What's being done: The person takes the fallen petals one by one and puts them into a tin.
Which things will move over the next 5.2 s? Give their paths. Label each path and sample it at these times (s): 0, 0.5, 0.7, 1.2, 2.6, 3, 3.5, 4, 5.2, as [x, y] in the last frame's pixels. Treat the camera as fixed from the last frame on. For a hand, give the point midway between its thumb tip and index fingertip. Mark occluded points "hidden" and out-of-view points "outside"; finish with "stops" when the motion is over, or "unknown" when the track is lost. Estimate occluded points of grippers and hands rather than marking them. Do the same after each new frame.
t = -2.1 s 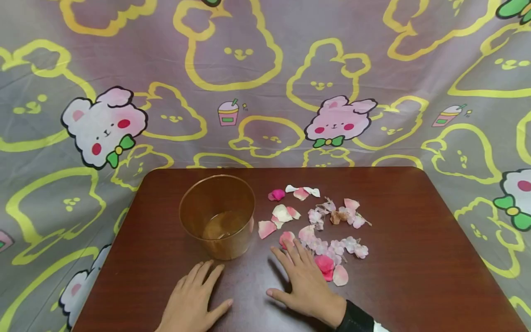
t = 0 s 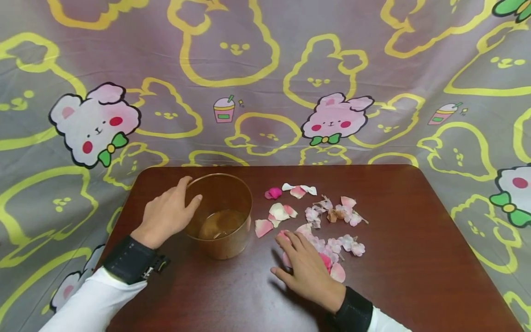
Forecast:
pale pink petal: [348, 202] [348, 202] [348, 202] [348, 202] [348, 202] [348, 202] [348, 202] [345, 200] [337, 183]
right hand: [262, 250] [269, 246] [272, 244] [287, 232] [327, 200] [336, 198] [338, 200] [338, 202] [329, 185]

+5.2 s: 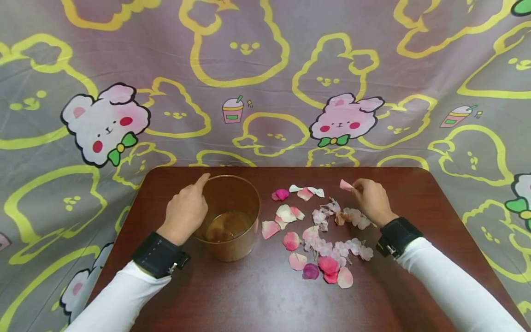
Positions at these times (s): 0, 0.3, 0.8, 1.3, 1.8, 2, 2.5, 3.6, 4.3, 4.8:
pale pink petal: [346, 185] [336, 185] [321, 187] [309, 191] [294, 194] [287, 194] [270, 200] [243, 214] [243, 233] [243, 233]
right hand: [337, 187] [328, 187] [313, 190] [303, 192] [288, 195] [282, 197] [266, 202] [241, 213] [240, 215] [243, 210]

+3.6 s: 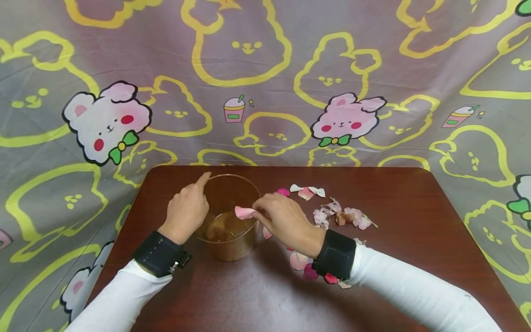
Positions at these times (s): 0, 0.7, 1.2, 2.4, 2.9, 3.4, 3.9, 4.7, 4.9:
pale pink petal: [244, 213] [244, 233] stops
right hand: [242, 212] [241, 214] [244, 209] [275, 192] [294, 187] [306, 185] [311, 189] [308, 198] [305, 197]

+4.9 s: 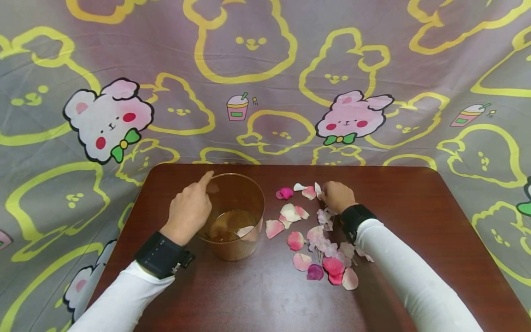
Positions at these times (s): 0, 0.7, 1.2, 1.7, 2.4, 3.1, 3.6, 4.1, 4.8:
white petal: [318, 190] [319, 191] [316, 181] [307, 177] [296, 176] [280, 178] [269, 181] [251, 196] [241, 231]
right hand: [309, 196] [312, 194] [308, 184] [301, 181] [288, 180] [273, 181] [262, 185] [246, 198] [241, 207]

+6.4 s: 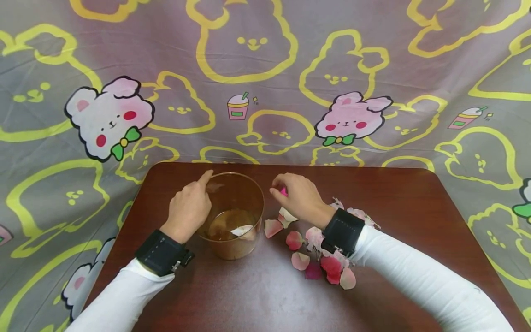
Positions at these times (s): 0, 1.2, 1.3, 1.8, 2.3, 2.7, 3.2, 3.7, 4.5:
coral pink petal: [294, 240] [294, 240] [294, 240] [294, 240] [294, 240] [292, 239] [292, 235] [288, 229] [284, 211]
right hand: [261, 189] [272, 218] [273, 221] [279, 235] [279, 236] [281, 234] [280, 231] [278, 227] [274, 208]

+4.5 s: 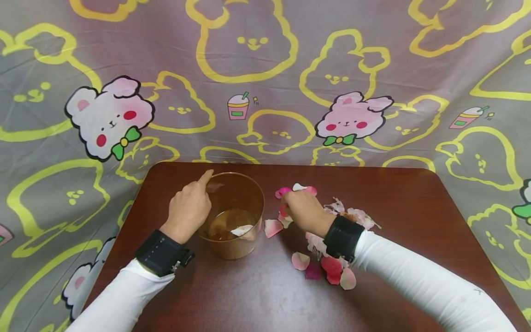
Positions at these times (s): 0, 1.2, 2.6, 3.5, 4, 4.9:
coral pink petal: [284, 211] [273, 192] [249, 230] stops
right hand: [274, 208] [263, 191] [238, 205] [267, 180] [280, 178] [300, 182]

